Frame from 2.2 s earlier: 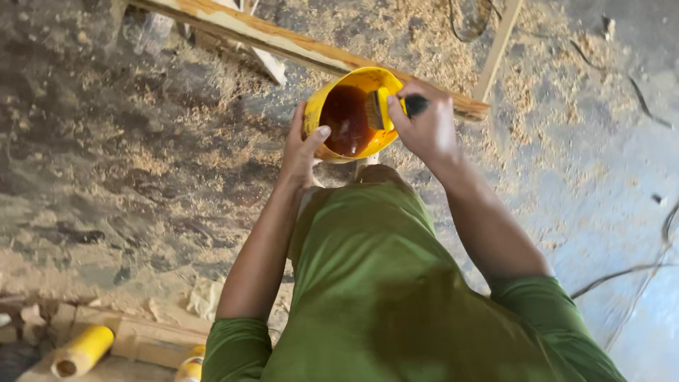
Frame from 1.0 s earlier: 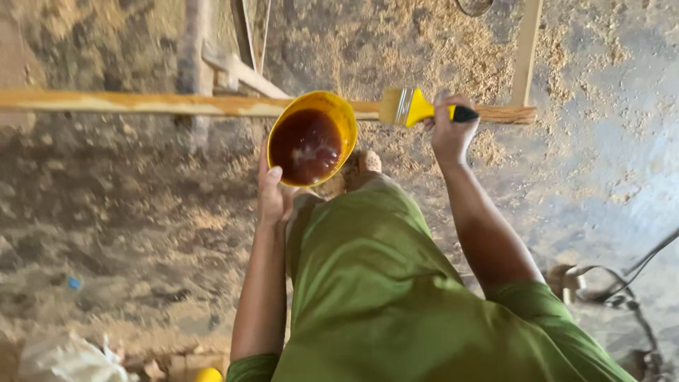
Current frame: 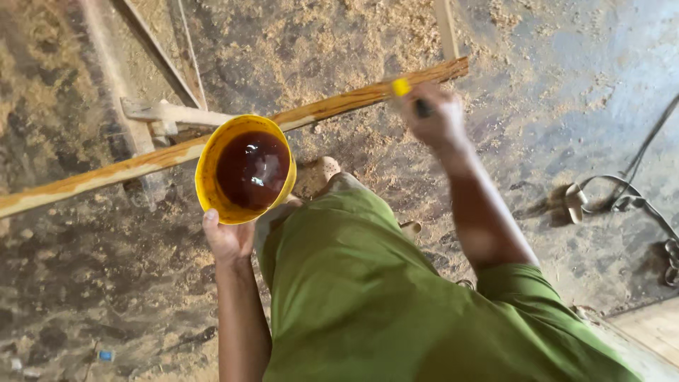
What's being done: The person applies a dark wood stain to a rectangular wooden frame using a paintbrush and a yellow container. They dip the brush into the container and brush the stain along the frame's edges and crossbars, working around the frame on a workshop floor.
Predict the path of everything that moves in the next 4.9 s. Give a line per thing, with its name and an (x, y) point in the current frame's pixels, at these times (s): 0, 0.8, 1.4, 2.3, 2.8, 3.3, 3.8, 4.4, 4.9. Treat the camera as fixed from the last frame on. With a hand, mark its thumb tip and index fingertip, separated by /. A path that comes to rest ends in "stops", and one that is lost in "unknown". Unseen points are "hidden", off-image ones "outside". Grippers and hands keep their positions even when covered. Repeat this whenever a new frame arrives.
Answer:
yellow plastic container: (246, 170) (156, 220) (132, 221) (108, 233) (59, 240) (45, 235) (52, 234) (35, 251) (28, 249)
yellow and black paintbrush: (406, 95) (268, 136) (205, 178) (252, 131) (179, 157) (155, 176) (271, 156) (273, 151) (187, 159)
left hand: (211, 212)/(224, 173) (119, 264)/(130, 222) (87, 261)/(107, 222) (62, 280)/(89, 239) (15, 283)/(39, 251) outside/(20, 244) (1, 271)/(30, 244) outside/(10, 253) outside/(6, 258)
right hand: (418, 95)/(418, 100) (288, 139)/(283, 136) (218, 185)/(217, 184) (245, 127)/(255, 131) (191, 154)/(191, 152) (160, 187)/(162, 182) (268, 160)/(270, 164) (283, 156)/(276, 158) (181, 168)/(183, 166)

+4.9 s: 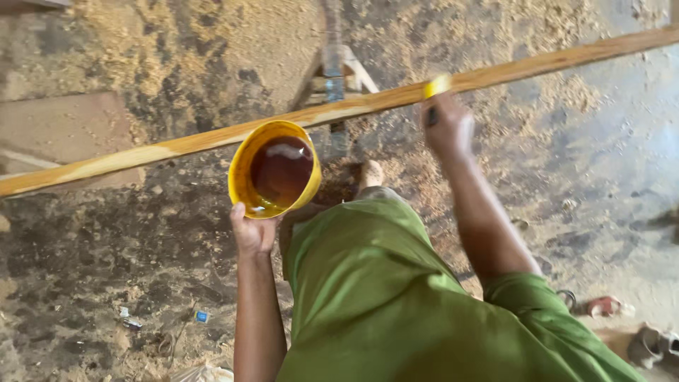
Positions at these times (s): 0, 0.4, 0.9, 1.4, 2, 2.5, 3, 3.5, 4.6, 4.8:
yellow plastic container: (275, 170) (209, 188) (182, 188) (200, 185) (220, 180) (182, 193) (127, 205) (84, 221) (116, 214) (114, 222)
yellow and black paintbrush: (436, 93) (257, 145) (386, 104) (366, 113) (326, 134) (434, 88) (187, 162) (296, 146) (230, 157) (352, 125)
left hand: (238, 202)/(252, 177) (172, 218)/(186, 192) (140, 218)/(157, 178) (160, 214)/(176, 180) (180, 210)/(198, 184) (140, 228)/(161, 195) (85, 239)/(105, 208) (31, 251)/(61, 208) (62, 247)/(92, 215) (64, 256)/(97, 227)
right hand: (425, 103)/(429, 101) (264, 150)/(265, 147) (377, 106)/(377, 111) (375, 108)/(377, 109) (339, 140)/(338, 134) (429, 94)/(432, 97) (189, 176)/(192, 168) (288, 152)/(291, 155) (238, 161)/(241, 158) (362, 115)/(364, 120)

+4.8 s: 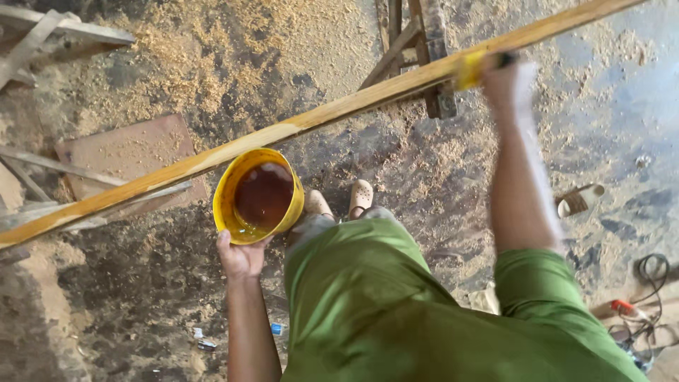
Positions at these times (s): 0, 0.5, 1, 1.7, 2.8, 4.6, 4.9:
yellow plastic container: (258, 196) (239, 210) (177, 217) (169, 210) (174, 203) (65, 241) (73, 244)
yellow and black paintbrush: (480, 67) (416, 75) (228, 146) (193, 201) (241, 148) (143, 195) (234, 158)
left hand: (223, 229)/(239, 205) (205, 244)/(216, 213) (142, 252)/(145, 219) (138, 235)/(142, 199) (143, 236)/(142, 209) (14, 272)/(46, 236) (26, 276)/(55, 247)
right hand: (494, 52)/(493, 59) (392, 93)/(401, 82) (226, 143)/(232, 143) (196, 199)/(203, 197) (253, 135)/(253, 138) (151, 201)/(154, 198) (247, 162)/(243, 157)

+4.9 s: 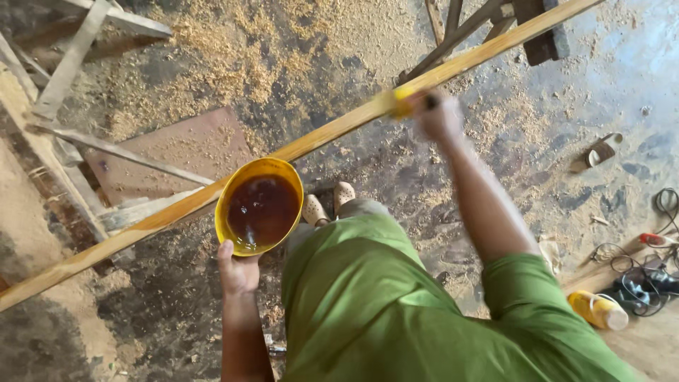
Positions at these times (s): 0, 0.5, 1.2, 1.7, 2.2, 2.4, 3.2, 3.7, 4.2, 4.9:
yellow plastic container: (259, 207) (274, 199) (184, 234) (128, 245) (104, 256) (112, 259) (90, 286) (39, 307) (32, 315) (42, 308)
yellow and black paintbrush: (406, 102) (496, 41) (241, 186) (350, 151) (237, 201) (331, 154) (288, 175) (132, 266) (240, 195) (263, 183)
left hand: (229, 242)/(233, 215) (242, 237)/(248, 211) (143, 278)/(158, 244) (76, 291)/(102, 256) (49, 308)/(75, 261) (53, 312)/(82, 266) (41, 357)/(64, 301) outside/(18, 318) outside/(16, 324) outside/(24, 315)
right hand: (424, 103)/(417, 98) (487, 49)/(493, 49) (248, 200)/(241, 188) (341, 155)/(345, 154) (259, 217)/(250, 203) (322, 156)/(327, 159) (288, 188)/(288, 185) (146, 273)/(142, 268) (230, 198)/(231, 195) (265, 178)/(269, 180)

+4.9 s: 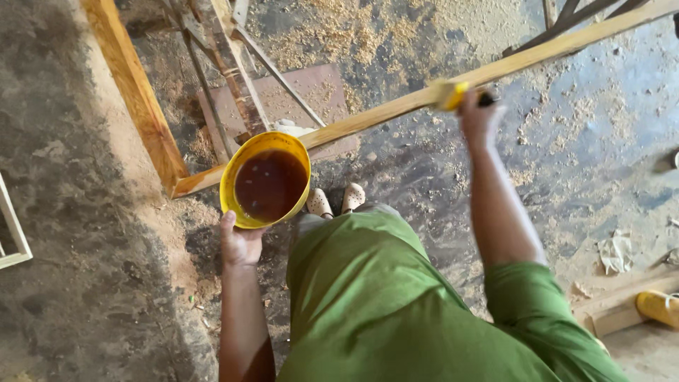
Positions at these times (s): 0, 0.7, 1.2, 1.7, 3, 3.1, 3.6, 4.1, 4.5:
yellow plastic container: (265, 180) (329, 158) (320, 164) (235, 182) (65, 209) (62, 209) (54, 215) (113, 188) (156, 174)
yellow and black paintbrush: (460, 95) (386, 145) (390, 142) (324, 157) (272, 157) (221, 174) (197, 193) (245, 195) (345, 157)
left hand: (230, 213)/(241, 187) (309, 185)/(281, 158) (299, 186)/(275, 165) (202, 209)/(195, 177) (4, 249)/(36, 206) (1, 251)/(35, 211) outside/(37, 220) (53, 221)/(88, 194) (90, 196)/(123, 167)
right hand: (468, 89)/(466, 94) (390, 139)/(393, 137) (402, 133)/(399, 136) (335, 154)/(335, 155) (267, 161)/(269, 164) (221, 184)/(220, 181) (201, 196)/(203, 193) (256, 208)/(253, 196) (341, 171)/(341, 167)

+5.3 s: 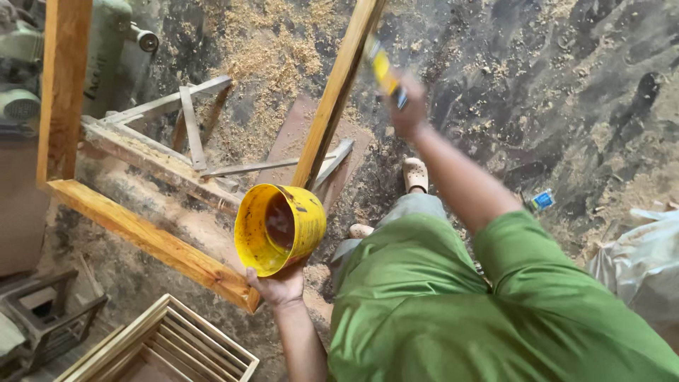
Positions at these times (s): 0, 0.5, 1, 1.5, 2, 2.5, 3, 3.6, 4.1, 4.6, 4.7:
yellow plastic container: (279, 229) (279, 215) (275, 223) (262, 219) (246, 217) (264, 168) (294, 82) outside outside outside outside
yellow and black paintbrush: (385, 73) (371, 105) (329, 172) (364, 87) (296, 205) (379, 18) outside outside outside outside outside
left hand: (248, 270)/(255, 226) (251, 256)/(256, 217) (247, 261)/(254, 229) (239, 253)/(250, 227) (224, 253)/(232, 224) (235, 206)/(241, 176) (263, 119)/(268, 98) (280, 16)/(293, 9) outside outside outside
right hand: (385, 93)/(383, 95) (375, 113)/(374, 110) (335, 176)/(331, 169) (360, 88)/(366, 89) (295, 203)/(300, 200) (388, 1)/(390, 8) outside outside outside outside outside

